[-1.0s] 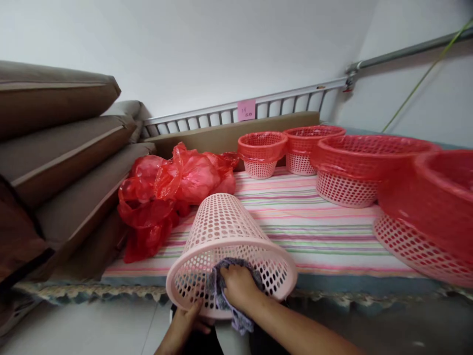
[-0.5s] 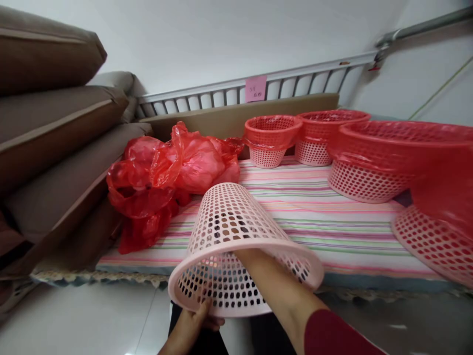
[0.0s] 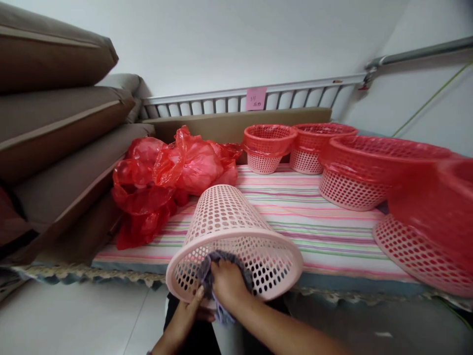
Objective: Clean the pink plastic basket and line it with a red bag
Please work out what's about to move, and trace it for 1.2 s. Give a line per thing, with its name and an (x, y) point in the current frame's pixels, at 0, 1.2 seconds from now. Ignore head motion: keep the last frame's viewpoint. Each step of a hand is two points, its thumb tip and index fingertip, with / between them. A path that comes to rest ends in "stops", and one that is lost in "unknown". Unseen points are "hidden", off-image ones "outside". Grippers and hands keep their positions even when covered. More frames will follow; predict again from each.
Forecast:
pink perforated plastic basket: (231, 244) (223, 248)
left hand: (203, 284)/(204, 278) (194, 283)/(188, 275)

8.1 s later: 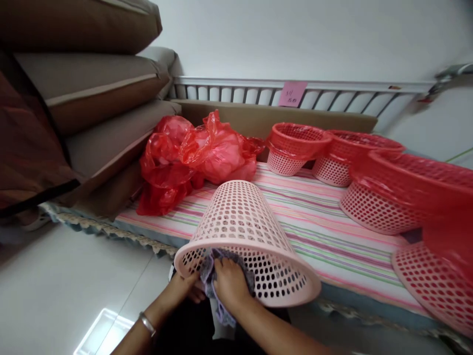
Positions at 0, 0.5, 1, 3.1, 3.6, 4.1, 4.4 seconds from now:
purple-gray cleaning cloth: (223, 281) hidden hidden (224, 268) (225, 256) (226, 245) (220, 268)
left hand: (204, 268)/(201, 259) (205, 268)/(204, 259) (208, 268)/(206, 259) (214, 275)/(213, 261) (214, 272)/(210, 257) (211, 267)/(210, 258) (207, 267)/(204, 257)

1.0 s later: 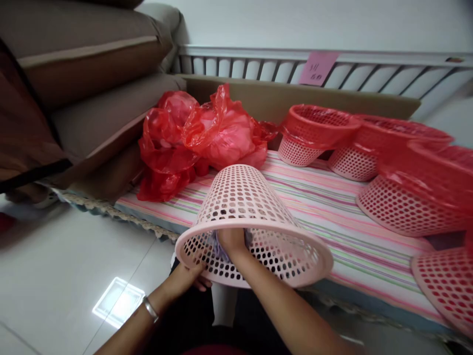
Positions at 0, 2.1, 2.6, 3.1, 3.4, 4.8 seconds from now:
purple-gray cleaning cloth: hidden (226, 259) (228, 247) (230, 236) (221, 259) (220, 276)
left hand: (210, 260)/(207, 248) (215, 268)/(215, 251) (215, 264)/(212, 247) (213, 259)/(211, 248) (209, 259)/(206, 247) (204, 258)/(204, 245)

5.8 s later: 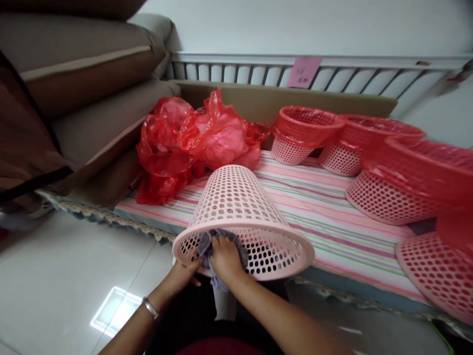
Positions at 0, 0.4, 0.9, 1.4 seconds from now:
pink perforated plastic basket: (238, 225) (235, 222) (231, 222) (228, 221)
left hand: (206, 257)/(203, 244) (196, 250)/(191, 235) (201, 252)/(196, 238) (202, 255)/(194, 240)

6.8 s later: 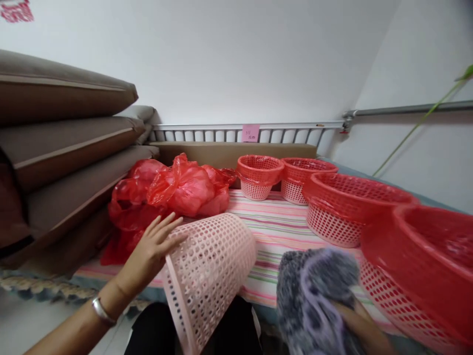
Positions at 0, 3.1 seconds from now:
pink perforated plastic basket: (207, 271) (192, 311)
purple-gray cleaning cloth: (316, 299) (236, 261)
left hand: (172, 242)/(189, 235) (180, 345)/(187, 289)
right hand: (309, 283)/(303, 261) (238, 255)/(235, 246)

